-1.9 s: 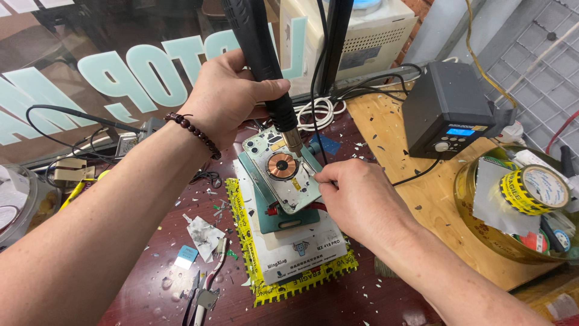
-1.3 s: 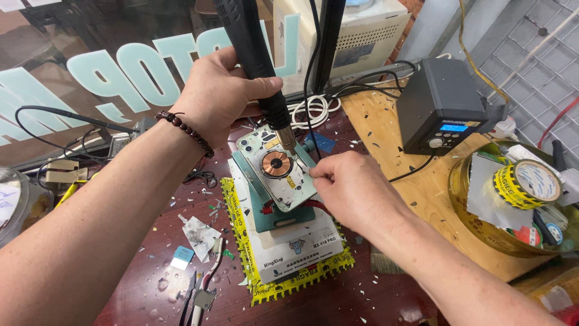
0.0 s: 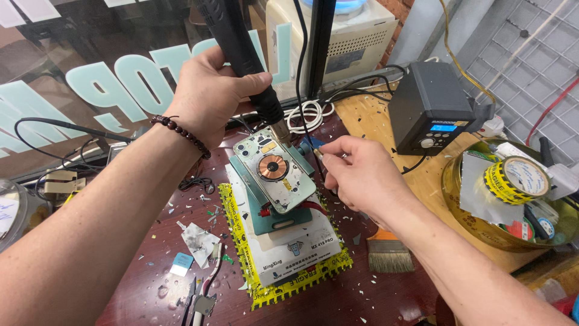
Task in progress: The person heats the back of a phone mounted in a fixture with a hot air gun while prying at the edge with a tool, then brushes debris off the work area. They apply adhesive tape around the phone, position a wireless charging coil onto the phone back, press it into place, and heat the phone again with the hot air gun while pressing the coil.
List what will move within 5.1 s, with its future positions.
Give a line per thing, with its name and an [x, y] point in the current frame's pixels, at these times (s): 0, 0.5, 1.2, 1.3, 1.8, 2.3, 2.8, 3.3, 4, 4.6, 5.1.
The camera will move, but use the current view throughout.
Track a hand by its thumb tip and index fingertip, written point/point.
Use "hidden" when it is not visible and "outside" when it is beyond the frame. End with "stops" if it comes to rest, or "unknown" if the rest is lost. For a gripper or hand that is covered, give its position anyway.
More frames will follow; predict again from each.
thin metal pry tool: [319, 160] [302, 177] [301, 173] [299, 177] [301, 175] [305, 173] [300, 170] [299, 169] [300, 170] [310, 172] [304, 171]
left hand: [267, 77]/[261, 59] [259, 82]/[252, 64] [271, 89]/[264, 72] [271, 91]/[265, 74] [270, 90]/[263, 73] [264, 80]/[258, 63] [263, 85]/[257, 68] [266, 88]/[258, 70] [269, 89]/[262, 73] [262, 77]/[254, 64] [263, 84]/[255, 70]
right hand: [322, 158]/[320, 156] [304, 184]/[301, 177] [302, 182]/[298, 177] [305, 181]/[301, 177] [305, 183]/[302, 178] [309, 180]/[305, 177] [302, 177]/[298, 176] [298, 178]/[295, 177] [304, 175]/[302, 174] [316, 176]/[307, 175] [310, 176]/[301, 175]

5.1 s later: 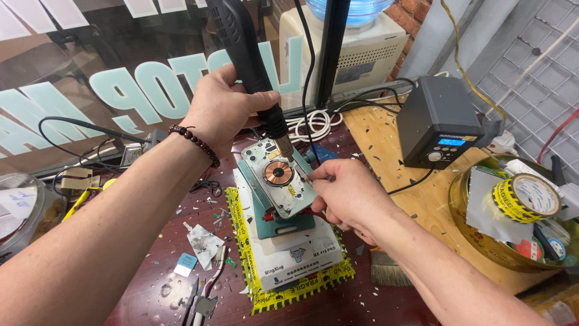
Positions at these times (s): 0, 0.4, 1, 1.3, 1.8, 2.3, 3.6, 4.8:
black hot air gun: [256, 77] [260, 80] [259, 82] [259, 80] [260, 81] [258, 81] [235, 71] [245, 79]
thin metal pry tool: [310, 181] [312, 184] [311, 184] [313, 183] [317, 191] [315, 189] [330, 197] [323, 196]
left hand: [274, 96]/[267, 82] [278, 98]/[273, 85] [278, 100]/[272, 84] [278, 100]/[270, 84] [278, 100]/[272, 84] [277, 99]/[271, 82] [252, 77]/[244, 65] [263, 90]/[257, 80]

